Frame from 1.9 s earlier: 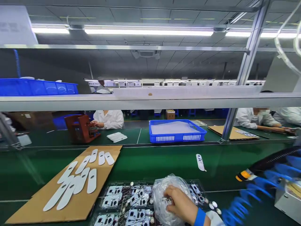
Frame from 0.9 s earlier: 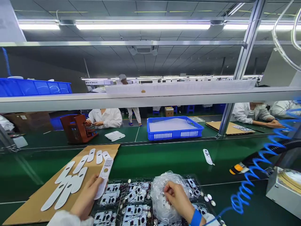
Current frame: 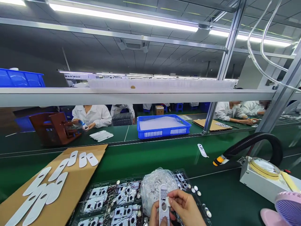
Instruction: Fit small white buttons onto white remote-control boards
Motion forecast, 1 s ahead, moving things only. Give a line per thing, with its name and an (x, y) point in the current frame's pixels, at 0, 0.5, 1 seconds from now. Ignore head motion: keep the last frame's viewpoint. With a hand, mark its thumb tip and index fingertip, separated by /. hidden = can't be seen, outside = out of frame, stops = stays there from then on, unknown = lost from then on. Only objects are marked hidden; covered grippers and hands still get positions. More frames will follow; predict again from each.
white remote-control shell: (132, 199) (163, 210) (163, 210)
right hand: (168, 200)/(168, 200) (167, 205)/(169, 209) (185, 200)/(185, 210)

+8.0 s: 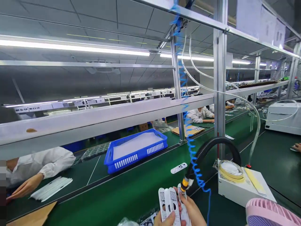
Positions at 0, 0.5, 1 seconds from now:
bunch of white remote-control shells: (172, 206) (184, 206) (190, 206)
right hand: (179, 191)/(173, 191) (182, 192)/(180, 196) (191, 189)/(185, 192)

